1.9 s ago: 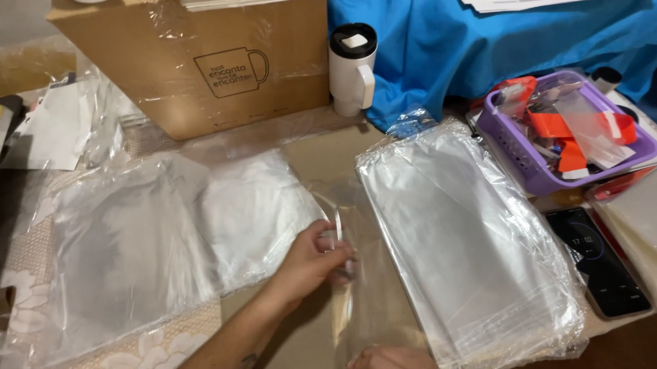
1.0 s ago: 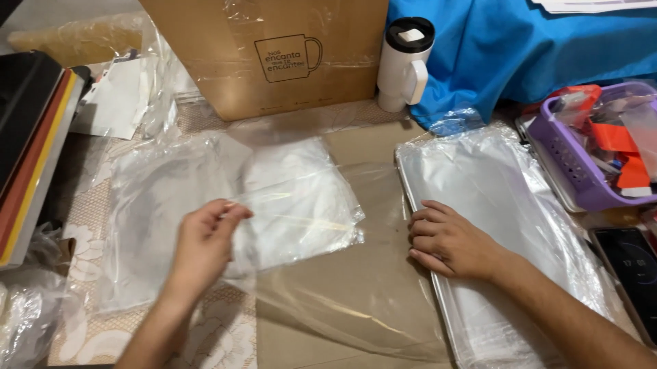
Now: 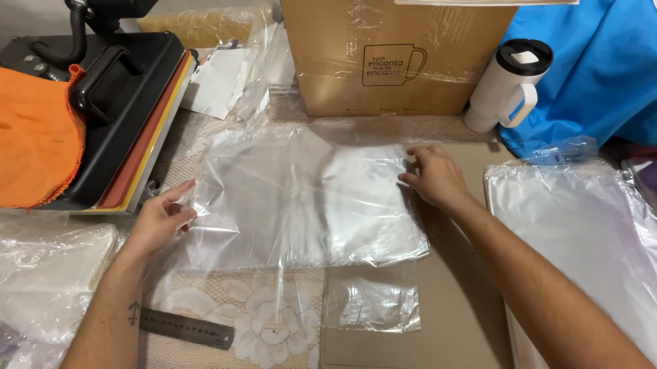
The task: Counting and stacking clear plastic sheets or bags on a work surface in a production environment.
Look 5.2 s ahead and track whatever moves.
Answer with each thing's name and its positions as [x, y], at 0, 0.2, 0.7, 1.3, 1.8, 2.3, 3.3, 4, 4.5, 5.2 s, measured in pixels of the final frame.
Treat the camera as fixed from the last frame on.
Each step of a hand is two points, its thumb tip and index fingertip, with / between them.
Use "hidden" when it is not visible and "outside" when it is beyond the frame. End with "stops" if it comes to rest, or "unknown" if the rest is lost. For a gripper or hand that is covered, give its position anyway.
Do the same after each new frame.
clear plastic bag: [300, 234] [299, 234] [302, 196] [308, 209] stops
clear plastic bag: [580, 266] [580, 266] [580, 266] [580, 266] [580, 266] [580, 266] [637, 304] outside outside outside
left hand: [191, 219]/[189, 182] [190, 224]/[191, 185] [199, 201]/[194, 170] [227, 194]/[223, 177] [552, 360]/[567, 289] [569, 360]/[564, 288] [560, 361]/[563, 288] [574, 246]/[559, 233] [544, 192]/[542, 193] [558, 201]/[533, 188]
right hand: [403, 179]/[411, 155] [397, 175]/[405, 163] [392, 125]/[394, 121] [430, 127]/[436, 113] [587, 263]/[604, 224] [576, 244]/[595, 208] [610, 154]/[606, 162] [595, 167]/[587, 173] [565, 186]/[564, 180] [549, 178]/[539, 183]

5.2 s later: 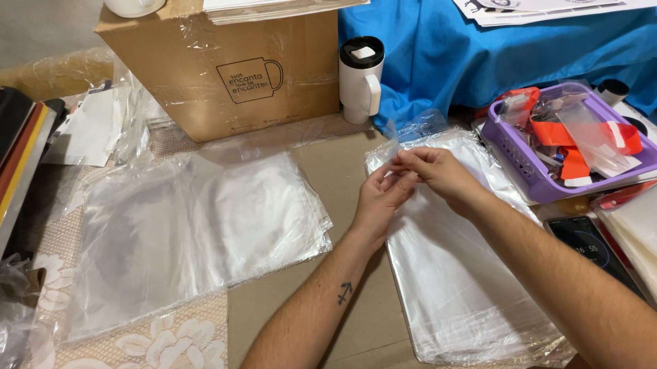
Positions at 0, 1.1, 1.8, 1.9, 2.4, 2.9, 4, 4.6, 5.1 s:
clear plastic bag: [462, 246] [410, 250] [346, 261] [341, 261] [251, 266] [211, 258] [198, 261] [207, 228] [203, 228]
left hand: [406, 171]/[395, 163] [313, 160]/[319, 165] [268, 201]/[267, 203] [265, 199]/[263, 201] [119, 205]/[120, 204] [84, 249]/[81, 238] [75, 303]/[75, 262] [101, 246]/[93, 225] [90, 245]/[60, 232]
right hand: [394, 152]/[394, 158] [475, 195]/[473, 178] [371, 256]/[376, 254] [369, 256]/[374, 252] [374, 251]/[390, 248] [304, 234]/[316, 227] [249, 200]/[243, 159] [277, 149]/[284, 131] [274, 147]/[281, 123]

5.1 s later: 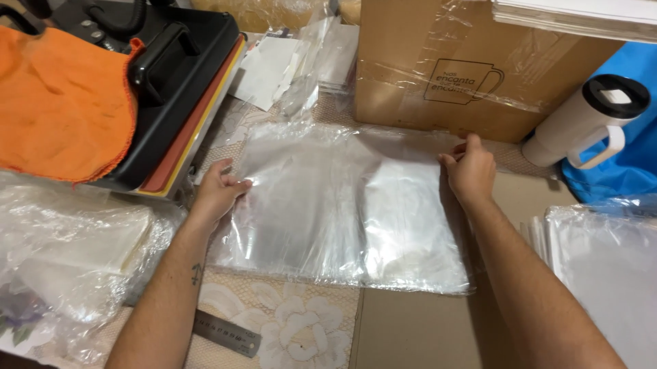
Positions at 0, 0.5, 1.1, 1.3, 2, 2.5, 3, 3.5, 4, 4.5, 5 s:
clear plastic bag: [341, 207] [343, 205] [342, 206] [344, 205] [348, 205] [354, 218] stops
clear plastic bag: [611, 287] [611, 287] [611, 287] [611, 287] [611, 287] [611, 287] [611, 287] [611, 287] [611, 287] outside outside
left hand: [250, 184]/[227, 161] [252, 193]/[234, 168] [237, 211]/[224, 178] [240, 212]/[231, 191] [232, 237]/[221, 202] [312, 218]/[309, 183] [313, 210]/[286, 182] [309, 209]/[285, 172] outside/[613, 339] outside/[606, 337] [608, 334]/[584, 290]
right hand: [443, 158]/[462, 136] [337, 216]/[354, 184] [337, 217]/[352, 184] [338, 217]/[354, 185] [341, 217]/[355, 186] [344, 219]/[355, 186] [354, 218]/[374, 186] [503, 236]/[529, 190] [643, 297]/outside outside [591, 310]/[561, 296]

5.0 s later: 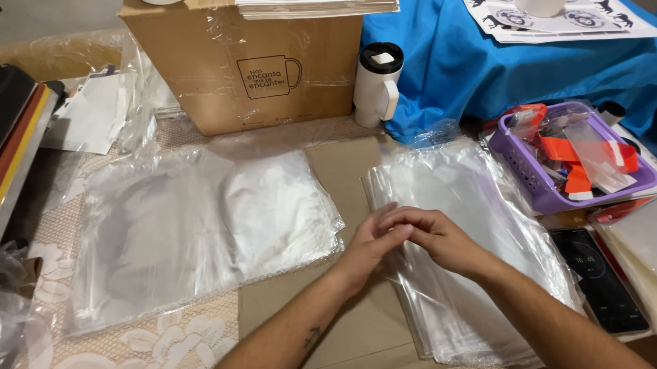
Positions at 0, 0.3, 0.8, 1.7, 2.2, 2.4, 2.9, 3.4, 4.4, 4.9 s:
clear plastic bag: [462, 256] [363, 265] [339, 274] [268, 258] [206, 263] [207, 264] [208, 271] [205, 224] [205, 234] [205, 234]
left hand: [408, 236]/[399, 210] [300, 244]/[300, 229] [247, 259]/[240, 245] [131, 244]/[133, 190] [94, 260]/[85, 216] [88, 264]/[81, 224] [95, 264]/[91, 220] [99, 246]/[91, 209] [440, 294]/[431, 238] [428, 280]/[407, 231]
right hand: [396, 224]/[378, 222] [416, 211]/[407, 205] [391, 253]/[380, 217] [403, 244]/[395, 214] [317, 198]/[329, 176] [311, 193]/[322, 169] [311, 171]/[314, 170] [299, 131]/[301, 128] [454, 223]/[465, 184] [456, 229]/[467, 193]

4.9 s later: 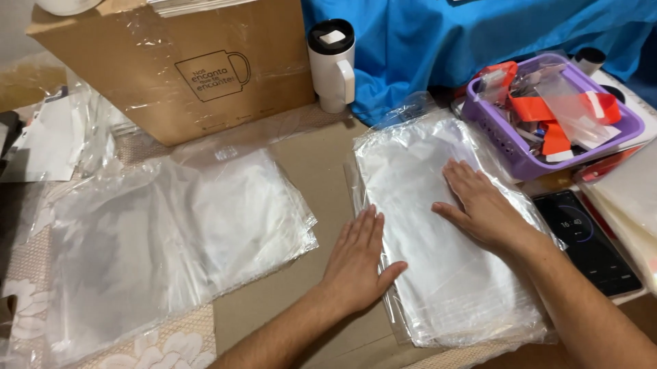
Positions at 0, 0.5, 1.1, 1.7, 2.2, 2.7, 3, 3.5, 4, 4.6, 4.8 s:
clear plastic bag: [443, 225] [448, 227] [437, 235] [370, 260] [323, 273] [297, 261] [198, 244] [169, 249] [168, 270] [92, 214] [52, 206]
left hand: [407, 264]/[383, 216] [392, 248]/[377, 231] [352, 249]/[352, 256] [282, 229]/[278, 201] [233, 260]/[243, 234] [222, 234]/[225, 185] [55, 201]/[43, 117] [34, 264]/[32, 228] [73, 300]/[84, 278] outside outside
right hand: [434, 207]/[443, 167] [422, 220]/[423, 181] [487, 190]/[477, 191] [324, 330]/[293, 298] [361, 265]/[380, 264] [360, 265]/[385, 258] [362, 255]/[384, 252] [308, 216]/[307, 205] [285, 263]/[289, 233] [252, 135]/[246, 107] [282, 139]/[280, 120]

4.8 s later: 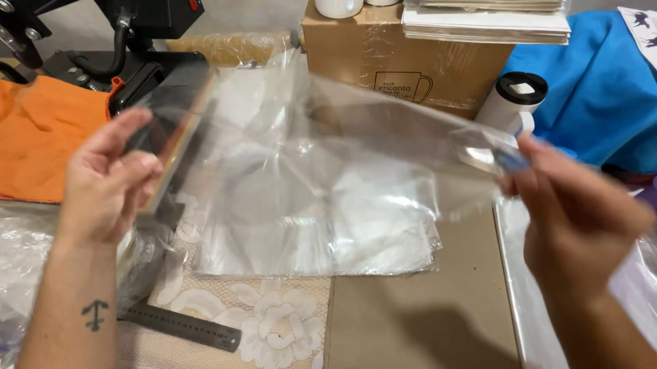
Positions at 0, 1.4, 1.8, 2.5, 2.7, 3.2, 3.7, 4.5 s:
clear plastic bag: [318, 154] [313, 204] [318, 209] [316, 207] [315, 212] stops
left hand: [158, 161]/[149, 115] [221, 231]/[226, 198] [221, 231]/[219, 201] [226, 243]/[211, 211] [280, 230]/[276, 204] [382, 277]/[385, 245] [367, 233]/[371, 205] [311, 176]/[297, 159]
right hand: [519, 167]/[528, 150] [388, 173]/[389, 154] [402, 177]/[396, 155] [379, 267]/[384, 224] [387, 283]/[386, 231] [432, 250]/[428, 240] [403, 209]/[392, 198] [345, 159]/[364, 149]

